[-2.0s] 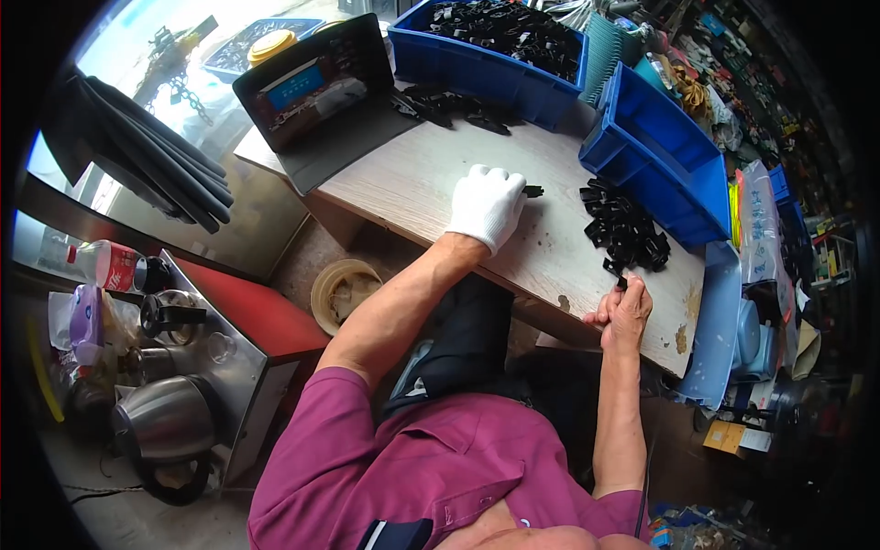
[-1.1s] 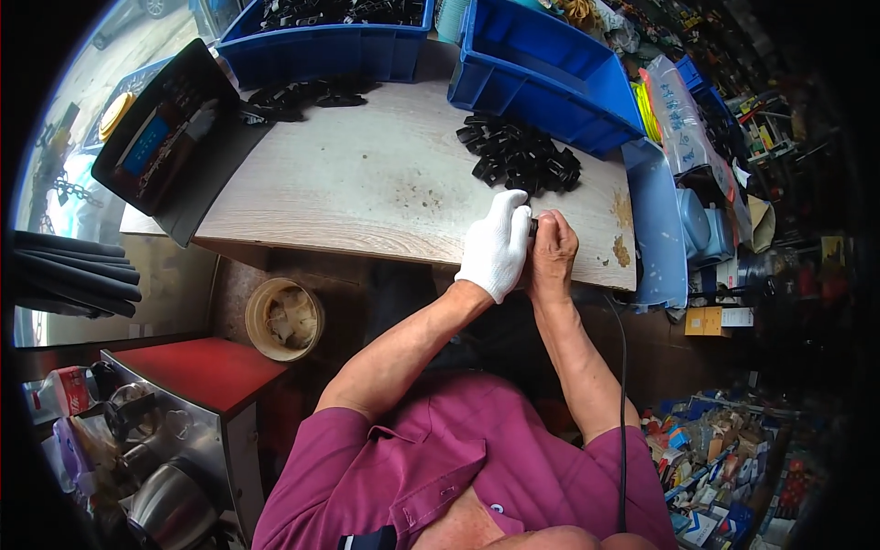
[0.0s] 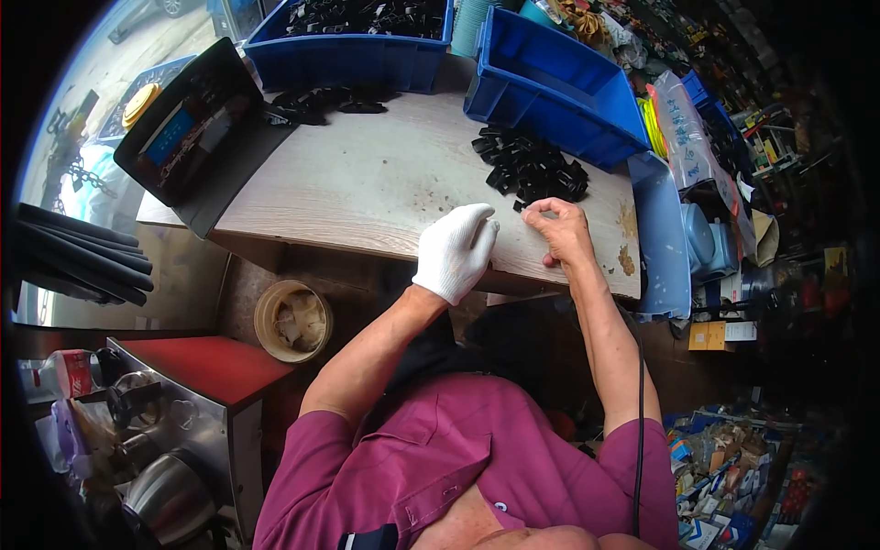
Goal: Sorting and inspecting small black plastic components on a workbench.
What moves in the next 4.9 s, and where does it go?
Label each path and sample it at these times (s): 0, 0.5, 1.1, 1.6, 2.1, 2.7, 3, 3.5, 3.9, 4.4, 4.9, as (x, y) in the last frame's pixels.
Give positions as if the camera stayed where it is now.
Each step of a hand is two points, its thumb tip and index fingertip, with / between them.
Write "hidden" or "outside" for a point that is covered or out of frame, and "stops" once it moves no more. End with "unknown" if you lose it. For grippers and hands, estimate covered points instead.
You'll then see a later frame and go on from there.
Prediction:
long black plastic clip body: (362, 107) (362, 107) (362, 107) (395, 138) (469, 195) (528, 228) (525, 224) (519, 216) (531, 217) (656, 223) hidden
small black plastic cap: (521, 206) (526, 220) (506, 210) (513, 210) (526, 211) (531, 222) (532, 219) (534, 213) (551, 215) hidden hidden
left hand: (491, 224)/(488, 209) (519, 214)/(523, 205) (473, 159)/(453, 145) (423, 160)/(404, 155) (457, 206)/(452, 193) (513, 217)/(513, 196) (518, 221)/(516, 195) (509, 226)/(507, 214) (509, 226)/(510, 207) (512, 229)/(516, 216) (514, 230)/(518, 215)
right hand: (525, 213)/(530, 215) (529, 210)/(525, 215) (516, 197)/(508, 215) (527, 196)/(513, 215) (538, 198)/(520, 218) (537, 209)/(527, 227) (538, 213)/(530, 232) (544, 209)/(526, 221) (568, 206)/(554, 230) (588, 189)/(588, 196) (576, 188)/(579, 196)

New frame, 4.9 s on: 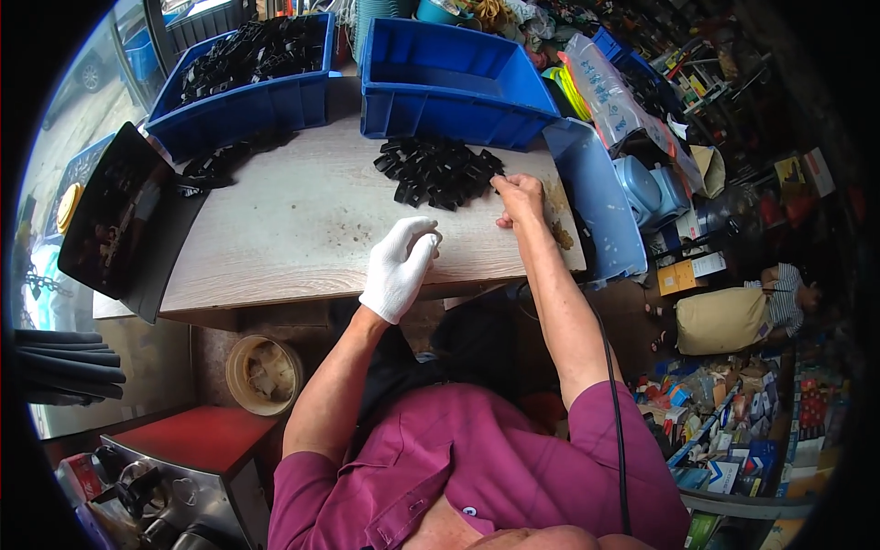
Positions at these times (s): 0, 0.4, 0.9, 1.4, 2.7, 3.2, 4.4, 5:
small black plastic cap: (496, 184) (459, 219) (448, 218) (453, 218) (459, 221) hidden hidden hidden
long black plastic clip body: hidden hidden hidden (298, 154) (296, 171) (296, 171) (342, 191) (330, 197)
small black plastic cap: hidden hidden hidden hidden hidden hidden (477, 182) (432, 212)
left hand: (430, 240)/(432, 224) (451, 207)/(452, 200) (414, 199)/(409, 195) (291, 167)/(286, 153) (432, 231)/(431, 229) (455, 220)/(448, 209) (345, 191)/(338, 177) (430, 224)/(426, 216)
right hand: (492, 177)/(498, 183) (458, 212)/(457, 213) (450, 209)/(444, 223) (463, 205)/(453, 223) (473, 206)/(454, 221) (472, 213)/(470, 237) (473, 172)/(482, 178) (434, 213)/(434, 223)

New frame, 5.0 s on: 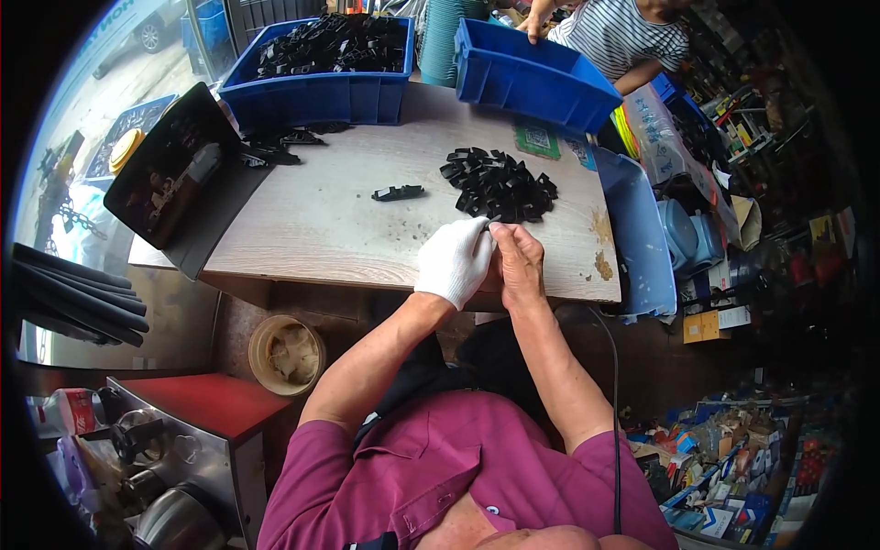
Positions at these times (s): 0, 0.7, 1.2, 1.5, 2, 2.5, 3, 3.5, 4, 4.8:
long black plastic clip body: (399, 192) (403, 189) (492, 243) (499, 242) (499, 245) (604, 201) hidden hidden hidden hidden
small black plastic cap: (492, 224) (493, 234) (503, 234) (502, 238) (513, 242) (612, 210) hidden hidden hidden hidden
small black plastic cap: hidden hidden hidden hidden hidden hidden hidden (555, 204) (532, 223) (499, 233)
left hand: (490, 235)/(486, 227) (392, 200)/(385, 192) (476, 244)/(476, 239) (492, 237)/(488, 218) (398, 170)/(397, 155) (327, 150)/(316, 148) (363, 196)/(352, 195) (359, 175)/(350, 172) (392, 186)/(387, 169) (490, 212)/(486, 207)
right hand: (494, 226)/(492, 235) (498, 220)/(498, 244) (519, 224)/(501, 234) (513, 232)/(505, 247) (522, 229)/(516, 249) (624, 204)/(612, 216) (550, 199)/(554, 206) (555, 202)/(557, 210) (537, 223)/(538, 233) (505, 222)/(497, 241)

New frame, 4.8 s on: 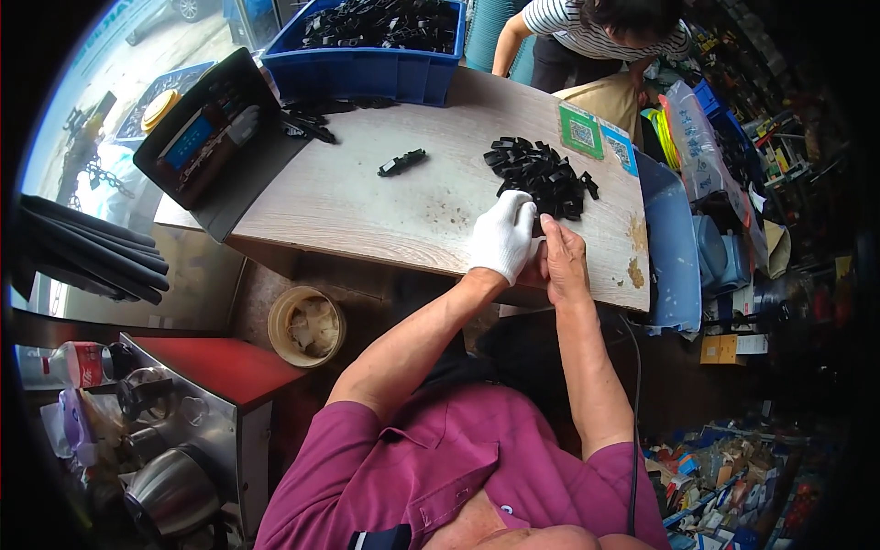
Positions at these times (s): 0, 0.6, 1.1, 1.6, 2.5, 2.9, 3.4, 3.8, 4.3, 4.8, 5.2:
long black plastic clip body: (401, 162) (401, 162) (489, 211) (543, 239) (541, 240) (607, 217) hidden hidden hidden hidden hidden
small black plastic cap: (538, 227) (537, 233) (549, 228) (544, 236) (554, 238) (617, 220) hidden hidden hidden hidden hidden
long black plastic clip body: hidden hidden hidden hidden hidden (392, 150) (409, 141) (427, 173) stops
small black plastic cap: hidden hidden hidden hidden hidden hidden hidden hidden (572, 214) (526, 237) (529, 235)
left hand: (531, 204)/(527, 199) (504, 192)/(483, 173) (487, 216)/(477, 207) (545, 230)/(542, 223) (346, 147)/(330, 135) (382, 168)/(382, 163) (395, 149)/(383, 149) (413, 179)/(404, 172) (414, 173)/(415, 152) (520, 241)/(527, 227) (518, 239)/(522, 233)
right hand: (545, 217)/(535, 234) (548, 219)/(543, 239) (560, 218)/(548, 234) (561, 226)/(552, 246) (566, 224)/(557, 245) (627, 209)/(616, 225) (589, 207)/(595, 215) (562, 218)/(571, 210) (578, 215)/(581, 220) (532, 238)/(528, 243) (527, 226)/(518, 247)

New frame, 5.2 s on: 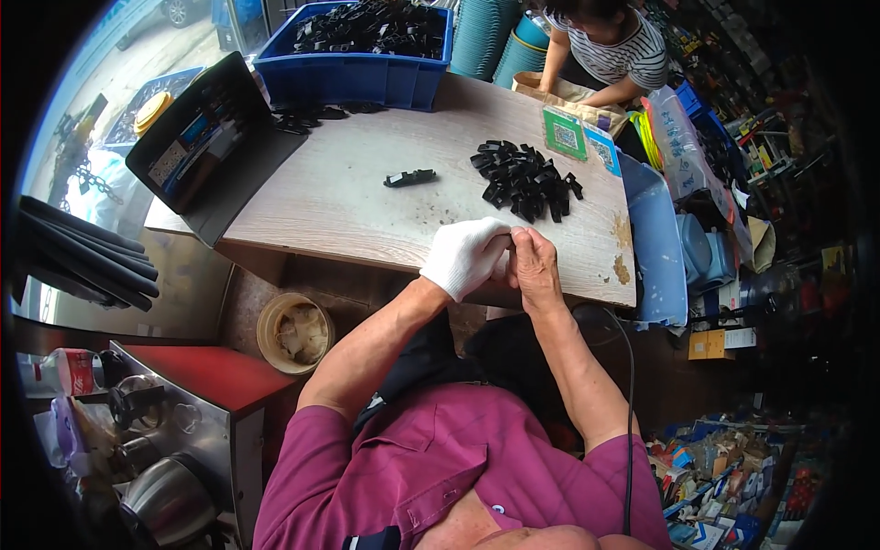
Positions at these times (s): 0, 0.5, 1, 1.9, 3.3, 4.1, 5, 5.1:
long black plastic clip body: (410, 177) (452, 199) (510, 245) hidden hidden hidden hidden hidden
small black plastic cap: hidden hidden hidden hidden hidden (533, 227) (515, 236) (517, 235)
left hand: (505, 239)/(508, 233) (443, 208)/(439, 195) (497, 239)/(497, 238) (519, 239)/(518, 226) (514, 248)/(513, 230) (532, 238)/(524, 228) (378, 123)/(365, 110) (380, 122)/(367, 112)
right hand: (513, 227)/(505, 247) (532, 221)/(520, 242) (532, 225)/(523, 245) (538, 233)/(531, 249) (615, 214)/(609, 225) (543, 220)/(540, 231) (525, 221)/(522, 242) (526, 221)/(523, 242)

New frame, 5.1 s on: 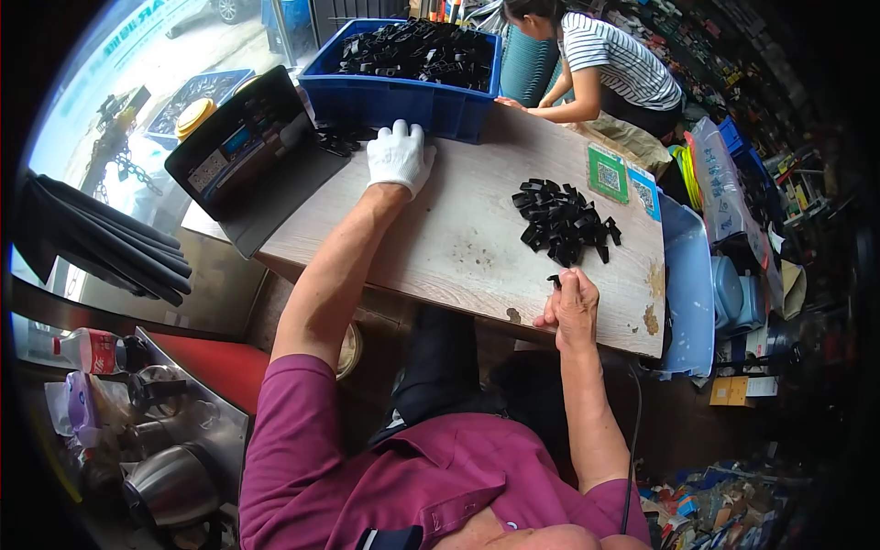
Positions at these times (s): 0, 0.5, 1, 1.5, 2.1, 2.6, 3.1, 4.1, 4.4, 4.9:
long black plastic clip body: (428, 142) (437, 148) (465, 175) (479, 197) (553, 278) (565, 290) (561, 286) stops
small black plastic cap: (554, 279) (553, 280) (552, 278) (554, 278) (573, 278) (564, 285) stops
long black plastic clip body: hidden hidden hidden hidden hidden hidden (375, 134) (380, 135) (436, 174) (445, 195)
long black plastic clip body: hidden hidden hidden hidden hidden hidden hidden hidden (389, 153) (403, 175)
left hand: (429, 148)/(416, 136) (457, 187)/(450, 180) (461, 185)/(457, 172) (467, 187)/(456, 185) (534, 272)/(530, 267) (560, 270)/(557, 262) (549, 263)/(543, 266) (376, 139)/(357, 125) (418, 180)/(414, 170) (355, 132)/(347, 124)
right hand: (565, 266)/(559, 287) (567, 267)/(555, 281) (562, 267)/(556, 285) (565, 267)/(555, 281) (586, 269)/(567, 277) (580, 277)/(570, 292) stops

